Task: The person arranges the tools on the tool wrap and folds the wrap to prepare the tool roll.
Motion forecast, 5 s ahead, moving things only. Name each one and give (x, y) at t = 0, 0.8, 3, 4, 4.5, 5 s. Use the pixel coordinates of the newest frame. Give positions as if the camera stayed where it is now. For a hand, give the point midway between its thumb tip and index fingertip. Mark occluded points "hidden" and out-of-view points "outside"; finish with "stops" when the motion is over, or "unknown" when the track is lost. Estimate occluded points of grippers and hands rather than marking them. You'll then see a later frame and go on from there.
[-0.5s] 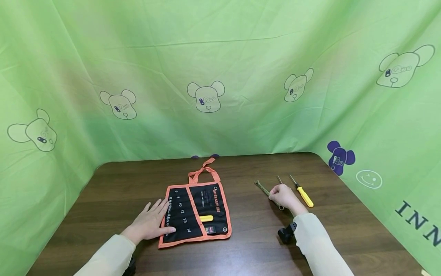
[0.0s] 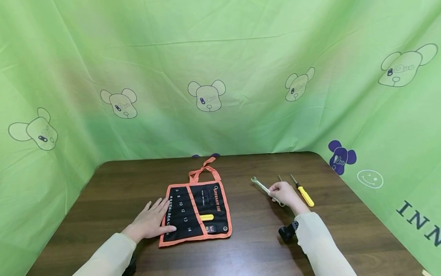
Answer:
silver combination wrench: (267, 192) (256, 182) (215, 194) (214, 206) (212, 207) (208, 208)
right hand: (280, 195) (270, 186) (233, 195) (231, 206) (230, 208) (226, 208)

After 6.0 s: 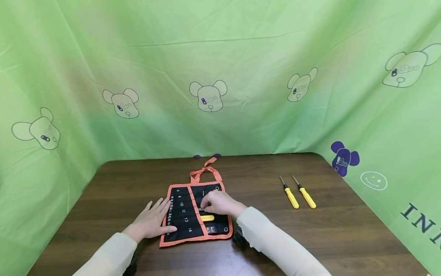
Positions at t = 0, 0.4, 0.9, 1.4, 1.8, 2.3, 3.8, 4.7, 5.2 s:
right hand: (214, 209) (210, 209) (209, 209) (214, 194) (221, 180) (237, 168) (295, 173) (300, 192) (301, 194)

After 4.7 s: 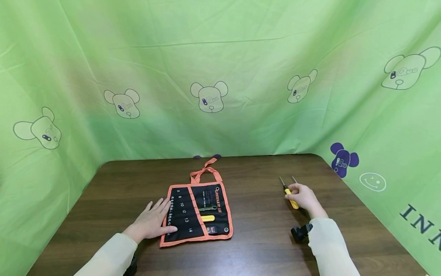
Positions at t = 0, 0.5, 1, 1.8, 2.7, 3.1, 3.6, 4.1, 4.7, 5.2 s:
yellow-handled screwdriver: (289, 193) (288, 193) (287, 189) (276, 171) (248, 159) (237, 162) (226, 168) (219, 178) (216, 196) (217, 200)
right hand: (300, 193) (301, 194) (300, 191) (291, 171) (263, 160) (252, 162) (240, 167) (233, 178) (230, 193) (231, 197)

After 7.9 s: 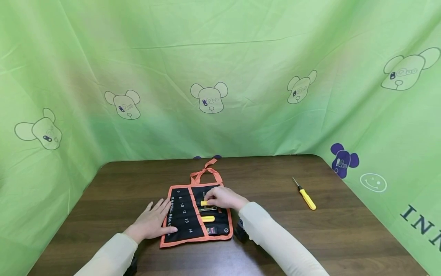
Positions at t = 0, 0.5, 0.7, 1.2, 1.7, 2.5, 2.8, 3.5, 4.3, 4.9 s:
right hand: (217, 203) (218, 204) (217, 203) (215, 202) (214, 201) (218, 187) (226, 176) (250, 159) (284, 154) (303, 164)

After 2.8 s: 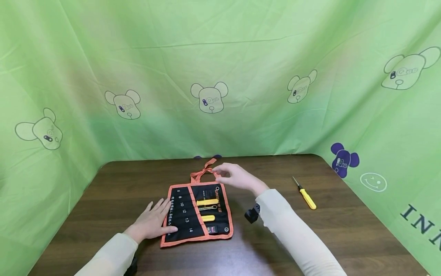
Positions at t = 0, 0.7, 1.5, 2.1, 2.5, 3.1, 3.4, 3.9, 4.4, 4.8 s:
yellow-handled screwdriver: (304, 192) (304, 192) (304, 192) (304, 192) (304, 192) (304, 192) (303, 193) (303, 193) (303, 191) (300, 182)
right hand: (226, 175) (250, 159) (284, 154) (304, 163) (310, 173) (312, 188) (313, 192) (315, 193) (317, 191) (314, 182)

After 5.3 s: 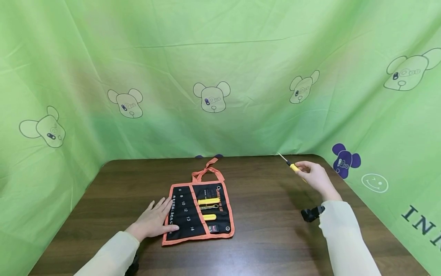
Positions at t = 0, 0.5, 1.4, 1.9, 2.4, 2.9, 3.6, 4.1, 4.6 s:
yellow-handled screwdriver: (294, 167) (281, 157) (253, 146) (237, 151) (224, 160) (214, 173) (214, 187) (216, 191) (216, 192)
right hand: (308, 168) (295, 158) (268, 149) (252, 154) (239, 162) (230, 174) (229, 188) (231, 192) (231, 193)

